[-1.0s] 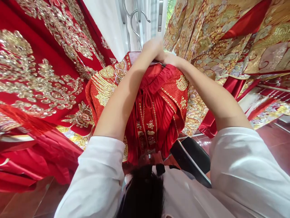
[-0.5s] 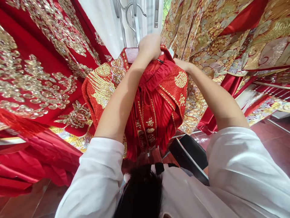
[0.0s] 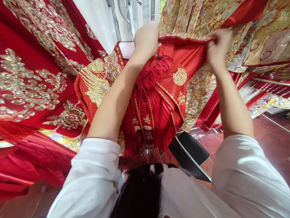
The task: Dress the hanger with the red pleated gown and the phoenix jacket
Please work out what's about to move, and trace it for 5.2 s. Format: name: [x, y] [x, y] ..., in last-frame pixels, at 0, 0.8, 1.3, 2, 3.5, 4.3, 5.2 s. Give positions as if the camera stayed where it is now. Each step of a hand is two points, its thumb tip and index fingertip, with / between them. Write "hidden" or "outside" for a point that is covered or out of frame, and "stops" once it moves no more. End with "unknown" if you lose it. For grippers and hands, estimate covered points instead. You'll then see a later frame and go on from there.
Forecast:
red jacket with gold phoenix embroidery: [102, 88] [111, 92] [138, 98] [137, 96] [136, 100] [138, 96] [139, 99]
red pleated gown: [152, 106] [153, 108] [135, 65] stops
left hand: [156, 44]/[158, 37] [183, 83]/[190, 71] unknown
right hand: [205, 45]/[198, 40] [213, 55]/[219, 60] [163, 118]/[154, 111] [153, 41]/[162, 51] [158, 52]/[160, 61] [162, 114]/[163, 107] [153, 125]/[151, 122]

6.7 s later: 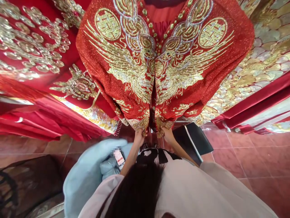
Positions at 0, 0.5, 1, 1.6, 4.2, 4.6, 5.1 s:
red jacket with gold phoenix embroidery: [155, 73] [155, 73] [155, 73] [154, 74] [157, 84] [160, 80] [157, 85]
left hand: [145, 128]/[143, 128] [154, 126]/[150, 122] [153, 127]/[149, 122] [152, 126]/[150, 124] [139, 83]/[142, 82] [102, 10]/[103, 41] [104, 16]/[91, 33]
right hand: [160, 127]/[162, 124] [156, 128]/[159, 123] [155, 126]/[158, 123] [152, 133]/[153, 135] unknown

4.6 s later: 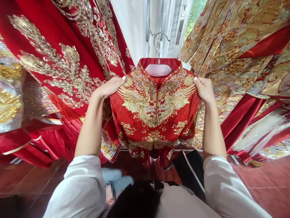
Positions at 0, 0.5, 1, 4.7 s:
left hand: [128, 78]/[124, 89] [128, 81]/[120, 87] [129, 83]/[126, 87] [128, 129]/[127, 127]
right hand: [194, 78]/[193, 88] [156, 92]/[159, 91] [158, 148]/[161, 151] unknown

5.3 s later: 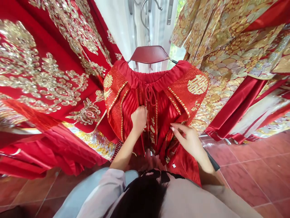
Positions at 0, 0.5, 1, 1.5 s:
red pleated gown: [152, 109] [152, 110] [151, 114] [151, 117]
left hand: [145, 109]/[144, 112] [152, 137]/[151, 136] [154, 97]/[154, 97] [142, 103]/[143, 104]
right hand: [173, 128]/[169, 127] [157, 91]/[153, 86] [166, 107]/[164, 110] [149, 119]/[144, 120]

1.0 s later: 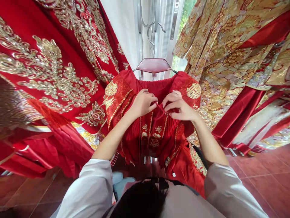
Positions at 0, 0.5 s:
left hand: [156, 102]/[156, 102] [145, 108]/[146, 109]
right hand: [167, 113]/[166, 115] [151, 123]/[146, 124]

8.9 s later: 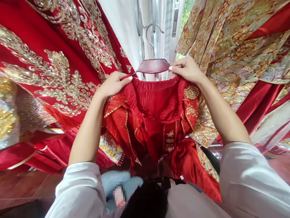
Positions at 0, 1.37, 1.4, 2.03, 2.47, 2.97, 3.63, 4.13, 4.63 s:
red pleated gown: [152, 118] [157, 120] [157, 120] [161, 119] [163, 116] [154, 122] [149, 118] [154, 114] [153, 116]
left hand: [135, 77]/[128, 88] [187, 73]/[188, 77] [186, 72]/[188, 76] [191, 64]/[188, 71] [182, 69]/[170, 71] [178, 59]/[183, 59] [134, 76]/[123, 84] [131, 56]/[122, 74] [139, 69]/[133, 81]
right hand: [168, 69]/[174, 69] [205, 79]/[202, 81] [204, 81]/[199, 83] [216, 77]/[212, 88] [223, 62]/[227, 74] [203, 78]/[201, 79] [180, 59]/[188, 69] [176, 71]/[189, 76] [176, 69]/[187, 75]

